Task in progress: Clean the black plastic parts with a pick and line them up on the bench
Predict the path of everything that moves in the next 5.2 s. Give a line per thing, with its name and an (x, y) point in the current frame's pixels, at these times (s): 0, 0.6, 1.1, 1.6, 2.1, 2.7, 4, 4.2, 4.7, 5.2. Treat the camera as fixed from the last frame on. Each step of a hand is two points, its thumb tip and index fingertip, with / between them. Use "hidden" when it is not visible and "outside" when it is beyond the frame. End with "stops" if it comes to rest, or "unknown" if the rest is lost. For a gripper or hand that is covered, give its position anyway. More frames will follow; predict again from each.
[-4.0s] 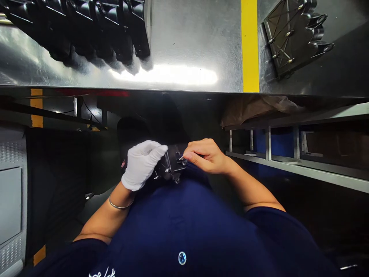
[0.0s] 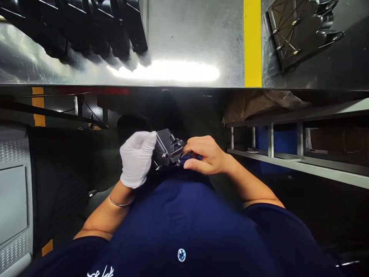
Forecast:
black ribbed plastic housing: (166, 149) (165, 127) outside stops
black ribbed plastic housing: (300, 31) (300, 31) (300, 31) (293, 30) (184, 93) (180, 117) (178, 117) stops
thin metal pick: (186, 153) hidden hidden hidden hidden (225, 88) (224, 89) (224, 90) (222, 92) (223, 93)
left hand: (156, 131)/(156, 141) (138, 109)/(150, 112) (128, 126)/(135, 121) (150, 119)/(152, 116) (187, 91)/(186, 95) (173, 118)/(177, 125) (171, 118)/(176, 124) stops
right hand: (184, 168)/(188, 162) (169, 156)/(170, 140) outside (306, 45)/(324, 30) (201, 114)/(199, 109) (200, 78)/(201, 85) (198, 77)/(201, 86) (197, 76)/(200, 85) (196, 76)/(200, 86) (197, 80)/(200, 88)

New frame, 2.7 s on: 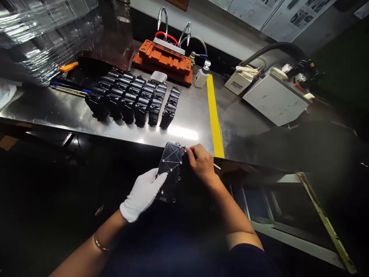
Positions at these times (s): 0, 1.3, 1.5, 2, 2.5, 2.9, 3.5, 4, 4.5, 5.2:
black ribbed plastic housing: (171, 171) (169, 170) (169, 171) (168, 169) (168, 169) (168, 169) (169, 168) (170, 168) (169, 169) (167, 163)
thin metal pick: (202, 158) (201, 159) (201, 160) (200, 160) (201, 161) (200, 159) (201, 167) (203, 164) (201, 164) (200, 156)
left hand: (168, 173)/(169, 178) (166, 172)/(167, 176) (166, 172)/(167, 176) (166, 172)/(166, 176) (166, 172)/(166, 176) (166, 172)/(166, 175) (165, 172)/(166, 175) (165, 172)/(166, 174) (164, 172)/(165, 175) (162, 168)/(162, 174)
right hand: (187, 149)/(187, 152) (186, 149)/(188, 153) (186, 148)/(187, 152) (185, 148)/(187, 153) (186, 150)/(186, 154) (186, 149)/(187, 153) (184, 162)/(186, 166) (184, 161)/(186, 164) (184, 162)/(185, 165) (180, 155)/(185, 159)

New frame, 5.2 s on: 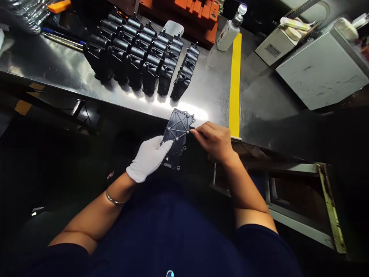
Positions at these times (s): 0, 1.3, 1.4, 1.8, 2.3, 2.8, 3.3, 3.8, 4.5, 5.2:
black ribbed plastic housing: (176, 138) (176, 138) (176, 138) (176, 144) (160, 154) (159, 144) (149, 141) (141, 143) (142, 145) hidden
thin metal pick: (214, 133) (207, 149) (208, 149) (211, 145) (199, 154) (189, 161) (181, 169) (173, 168) (174, 168) (166, 162)
left hand: (172, 142)/(171, 148) (171, 141)/(173, 145) (171, 141)/(173, 145) (173, 146)/(172, 151) (148, 147)/(151, 148) (170, 168)/(169, 156) (153, 144)/(153, 142) (155, 149)/(152, 146) (158, 150)/(151, 141) unknown
right hand: (192, 130)/(197, 136) (194, 136)/(193, 141) (194, 136)/(193, 141) (202, 134)/(200, 138) (185, 149)/(181, 149) (183, 147)/(178, 148) (185, 153)/(177, 156) (168, 163)/(163, 167) (165, 159)/(162, 165) (163, 161)/(159, 160)

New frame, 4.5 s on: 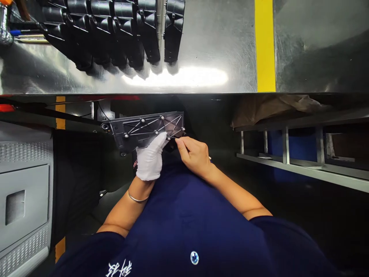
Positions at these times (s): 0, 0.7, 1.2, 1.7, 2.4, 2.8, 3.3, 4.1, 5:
black ribbed plastic housing: (148, 132) hidden hidden (148, 127) (118, 141) (92, 145) (115, 126) (151, 128) (166, 157)
thin metal pick: (191, 148) (177, 144) (178, 140) (204, 135) (175, 139) (185, 134) (186, 145) (194, 154) (212, 120)
right hand: (177, 141)/(177, 148) (172, 144)/(170, 143) (173, 138)/(171, 138) (180, 140)/(181, 123) (170, 139)/(170, 141) (182, 135)/(182, 139) (177, 144)/(174, 144) (180, 161)/(177, 159) (201, 117)/(198, 119)

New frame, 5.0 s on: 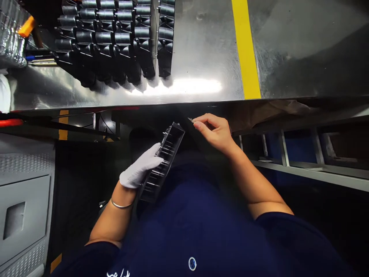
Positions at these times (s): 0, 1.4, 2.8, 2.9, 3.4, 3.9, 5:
black ribbed plastic housing: (162, 162) hidden (156, 179) (157, 179) (158, 183) (157, 186) (151, 179)
thin metal pick: (203, 126) (212, 133) (192, 149) (193, 153) (195, 153) (195, 153) (195, 144)
right hand: (192, 124)/(191, 125) (190, 138)/(196, 143) (180, 156)/(181, 156) (183, 160)/(182, 159) (183, 161)/(185, 161) (185, 162)/(186, 162) (179, 141)/(189, 156)

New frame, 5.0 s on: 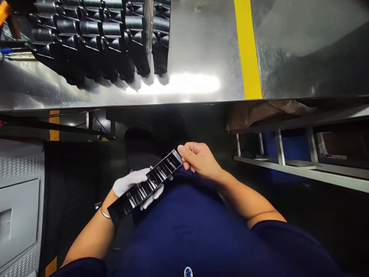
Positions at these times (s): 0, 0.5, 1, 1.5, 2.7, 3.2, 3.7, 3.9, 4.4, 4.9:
black ribbed plastic housing: (146, 186) (163, 159) (162, 154) (160, 154) (162, 152) (152, 152) (164, 159) (166, 161) (156, 155) (161, 165)
thin metal pick: (194, 148) (192, 141) (191, 141) (195, 139) (195, 139) (196, 140) (210, 145) (209, 148) (205, 145) (210, 143)
left hand: (149, 177)/(168, 180) (165, 171)/(170, 147) (179, 168)/(169, 143) (176, 167)/(164, 148) (177, 169)/(165, 150) (165, 167)/(144, 146) (171, 174)/(156, 150) (172, 179)/(162, 150) (166, 165)/(151, 148) (160, 171)/(157, 156)
right hand: (177, 146)/(187, 161) (171, 143)/(168, 133) (169, 137)/(163, 136) (170, 138)/(166, 141) (166, 141)/(174, 143) (191, 141)/(187, 147) (177, 174)/(197, 157) (180, 179)/(200, 160) (189, 152)/(191, 154) (184, 147)/(191, 152)

